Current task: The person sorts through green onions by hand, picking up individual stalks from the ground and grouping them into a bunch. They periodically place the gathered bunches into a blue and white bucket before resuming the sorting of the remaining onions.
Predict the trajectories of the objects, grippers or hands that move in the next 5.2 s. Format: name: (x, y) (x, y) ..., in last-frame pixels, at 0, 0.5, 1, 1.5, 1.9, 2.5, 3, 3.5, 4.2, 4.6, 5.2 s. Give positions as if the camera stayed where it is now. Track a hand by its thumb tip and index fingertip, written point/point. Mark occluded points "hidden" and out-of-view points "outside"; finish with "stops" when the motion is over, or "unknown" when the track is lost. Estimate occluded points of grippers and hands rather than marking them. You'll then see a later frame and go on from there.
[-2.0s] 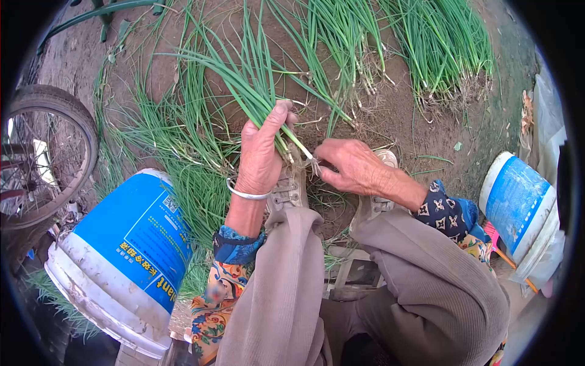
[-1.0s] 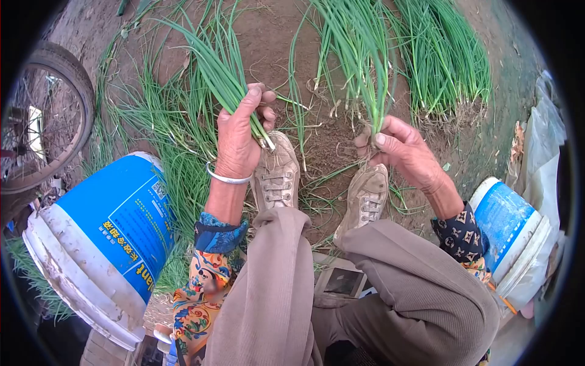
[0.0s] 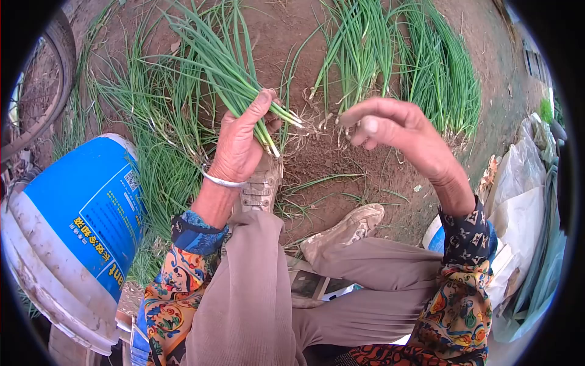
large bunch of green onions: (236, 84) (262, 74) (326, 40) (244, 68) (241, 75) (195, 67) (228, 77) (254, 91) (253, 91) (243, 87) (234, 91)
left hand: (264, 96)/(269, 94) (286, 100)/(294, 103) (232, 61)/(291, 82) (270, 93)/(276, 93) (273, 97)/(274, 95) (230, 77)/(234, 78) (260, 93)/(262, 91) (287, 109)/(289, 105) (287, 112)/(287, 106) (271, 108)/(276, 100) (268, 103)/(275, 103)
right hand: (368, 122)/(347, 120) (289, 104)/(287, 97) (323, 39)/(308, 42) (312, 74)/(317, 77) (315, 95)/(314, 101) (352, 110)/(359, 109) (359, 96)/(366, 96) (328, 120)/(335, 118) (323, 113)/(326, 114) (333, 106)/(334, 105) (372, 79)/(366, 75)

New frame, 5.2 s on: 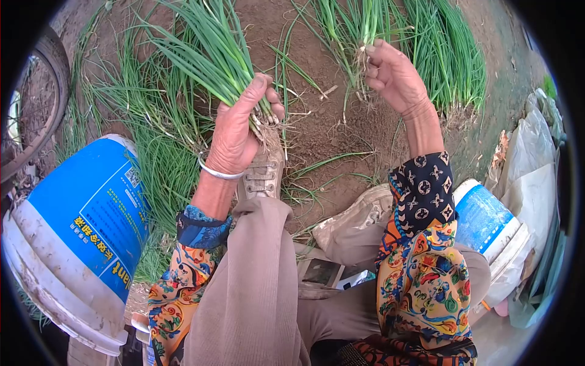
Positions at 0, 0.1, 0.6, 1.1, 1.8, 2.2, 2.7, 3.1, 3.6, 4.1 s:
large bunch of green onions: (224, 71) (228, 72) (237, 71) (234, 70) (232, 71) (238, 71) (259, 69) (170, 63) (253, 78) (250, 65)
left hand: (261, 79)/(268, 80) (267, 83)/(272, 82) (281, 84)/(278, 81) (273, 83)/(270, 82) (269, 87)/(268, 87) (280, 93)/(277, 90) (295, 99)/(288, 88) (216, 71)/(222, 50) (301, 100)/(307, 94) (301, 85)/(298, 78)
right hand: (370, 47)/(363, 44) (368, 53)/(363, 52) (314, 73)/(317, 79) (359, 81)/(365, 82) (374, 93)/(366, 96) (330, 117)/(314, 121) (324, 82)/(327, 86) (303, 75)/(307, 66) (369, 57)/(376, 56) (335, 82)/(328, 82)

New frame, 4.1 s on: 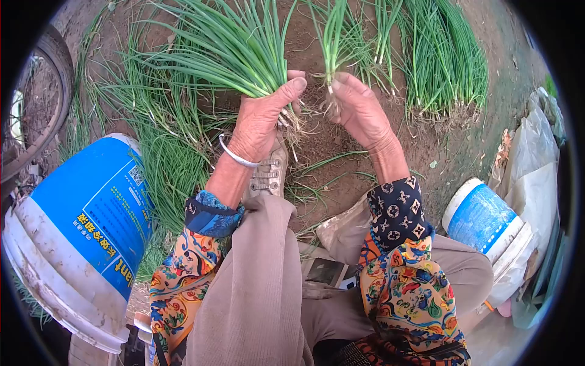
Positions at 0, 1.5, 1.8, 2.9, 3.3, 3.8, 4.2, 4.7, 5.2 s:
large bunch of green onions: (251, 64) (215, 65) (229, 65) (237, 66) (233, 68) (249, 68) (243, 65) (205, 51) (247, 57)
left hand: (301, 84)/(299, 76) (257, 71)/(266, 71) (272, 77)/(277, 75) (274, 77)/(276, 71) (274, 80)/(278, 74) (288, 89)/(284, 77) (285, 90)/(289, 86) (251, 68)/(255, 68) (287, 81)/(288, 81)
right hand: (335, 81)/(329, 81) (372, 48)/(384, 49) (387, 38)/(383, 38) (376, 88)/(380, 87) (390, 68)/(386, 66) (301, 97)/(301, 99) (364, 73)/(371, 65) (357, 69)/(369, 58) (412, 101)/(427, 102)

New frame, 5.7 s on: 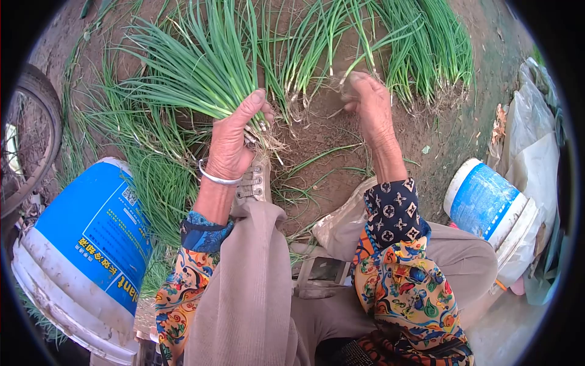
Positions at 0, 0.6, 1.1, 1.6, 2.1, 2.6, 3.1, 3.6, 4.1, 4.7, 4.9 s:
large bunch of green onions: (216, 78) (215, 82) (219, 82) (218, 84) (210, 82) (202, 85) (204, 86) (204, 87) (206, 88) (208, 88) (225, 84)
left hand: (257, 95)/(261, 93) (259, 97)/(262, 93) (260, 97)/(263, 95) (260, 98)/(263, 94) (255, 97)/(257, 89) (243, 102)/(244, 94) (244, 103)/(246, 95) (245, 103)/(248, 95) (246, 102)/(248, 96) (248, 104)/(249, 94) (260, 102)/(253, 84)
right hand: (350, 73)/(342, 76) (367, 59)/(376, 66) (338, 74)/(347, 85) (344, 66)/(351, 71) (285, 101)/(295, 96) (309, 85)/(315, 84) (336, 84)/(337, 79) (318, 97)/(323, 95) (300, 88)/(311, 86) (307, 68)/(301, 74) (274, 108)/(275, 95)

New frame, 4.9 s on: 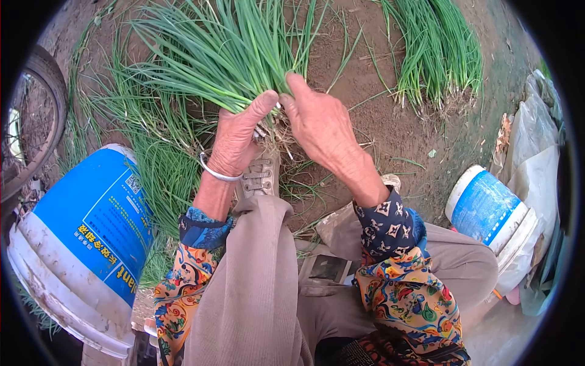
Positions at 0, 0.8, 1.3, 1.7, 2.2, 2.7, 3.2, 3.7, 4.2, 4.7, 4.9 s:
large bunch of green onions: (242, 73) (294, 48) (432, 6) (423, 27) hidden hidden hidden (63, 349) (62, 318) (56, 314) (50, 298)
left hand: (277, 94)/(270, 75) (335, 107)/(337, 94) (253, 77)/(323, 79) (275, 89)/(286, 78) unknown
right hand: (289, 101)/(291, 89) (338, 63)/(277, 67) (465, 40)/outside (370, 47)/(361, 36) unknown

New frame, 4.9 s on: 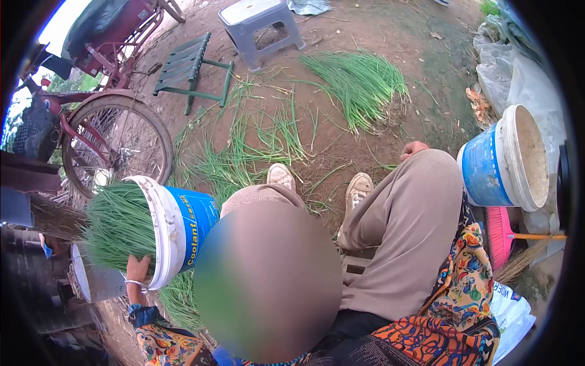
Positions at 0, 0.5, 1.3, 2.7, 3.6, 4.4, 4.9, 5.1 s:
large bunch of green onions: (119, 238) (127, 205) hidden hidden hidden hidden hidden hidden
small bunch of green onions: hidden hidden (347, 106) (327, 110) (326, 117) (318, 116) stops
left hand: (146, 257)/(137, 260) (245, 159)/(237, 153) (264, 170)/(263, 163) (317, 128)/(316, 127) (334, 139)/(330, 140) (320, 131)/(320, 138) stops
right hand: (405, 155)/(407, 153) (381, 151)/(383, 149) (351, 126)/(355, 119) (330, 123)/(329, 124) (339, 141)/(343, 140) (338, 140)/(341, 150) (327, 137)/(333, 141) (329, 137)/(332, 140)

